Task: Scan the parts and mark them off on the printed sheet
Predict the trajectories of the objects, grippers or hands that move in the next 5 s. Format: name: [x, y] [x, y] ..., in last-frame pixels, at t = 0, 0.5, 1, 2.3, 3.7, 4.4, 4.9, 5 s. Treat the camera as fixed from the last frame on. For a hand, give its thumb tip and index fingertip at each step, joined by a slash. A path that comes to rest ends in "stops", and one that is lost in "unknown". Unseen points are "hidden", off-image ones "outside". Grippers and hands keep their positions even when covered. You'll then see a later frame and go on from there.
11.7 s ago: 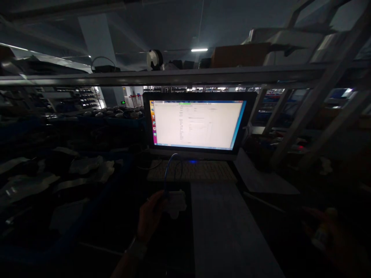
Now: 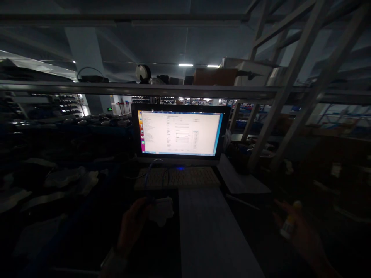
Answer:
blue data cable: [149, 169] [126, 172] [131, 173] stops
yellow and white marker: [290, 220] [244, 196] [244, 200] stops
left hand: [149, 204]/[149, 199] [140, 192]/[136, 190] [146, 194]/[140, 193] [146, 193]/[141, 193] [144, 193]/[138, 196] stops
right hand: [273, 214]/[275, 202] [232, 189]/[237, 190] [232, 190]/[237, 195] stops

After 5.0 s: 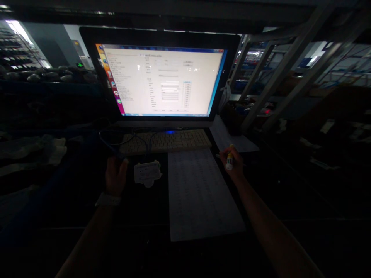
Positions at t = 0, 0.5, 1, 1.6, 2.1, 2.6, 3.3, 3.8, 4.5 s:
yellow and white marker: [230, 158] [230, 158] [230, 159] [230, 159] [229, 158] [212, 163] stops
right hand: [220, 153]/[224, 155] [219, 153]/[224, 156] [220, 153]/[224, 156] [219, 153]/[224, 156] [216, 154]/[223, 154] [203, 173]/[203, 154] stops

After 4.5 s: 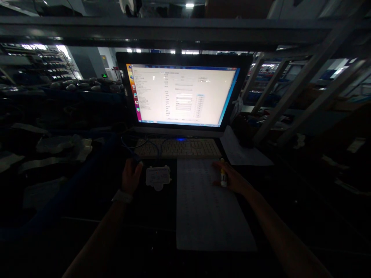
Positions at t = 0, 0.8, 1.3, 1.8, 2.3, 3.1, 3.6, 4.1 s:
yellow and white marker: [223, 174] [230, 175] [239, 174] stops
right hand: [212, 182]/[211, 164] [219, 174]/[219, 167] [227, 168]/[228, 167] stops

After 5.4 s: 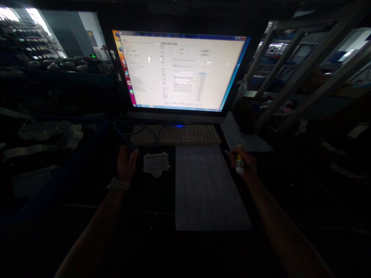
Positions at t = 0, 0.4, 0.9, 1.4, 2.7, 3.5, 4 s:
yellow and white marker: [239, 161] [239, 161] [239, 160] [241, 160] [222, 160] [219, 157] [228, 149]
right hand: [228, 155]/[229, 154] [228, 154]/[229, 154] [228, 154]/[229, 155] [228, 155]/[230, 153] [224, 156]/[225, 158] [220, 156]/[218, 155] [226, 153]/[225, 150]

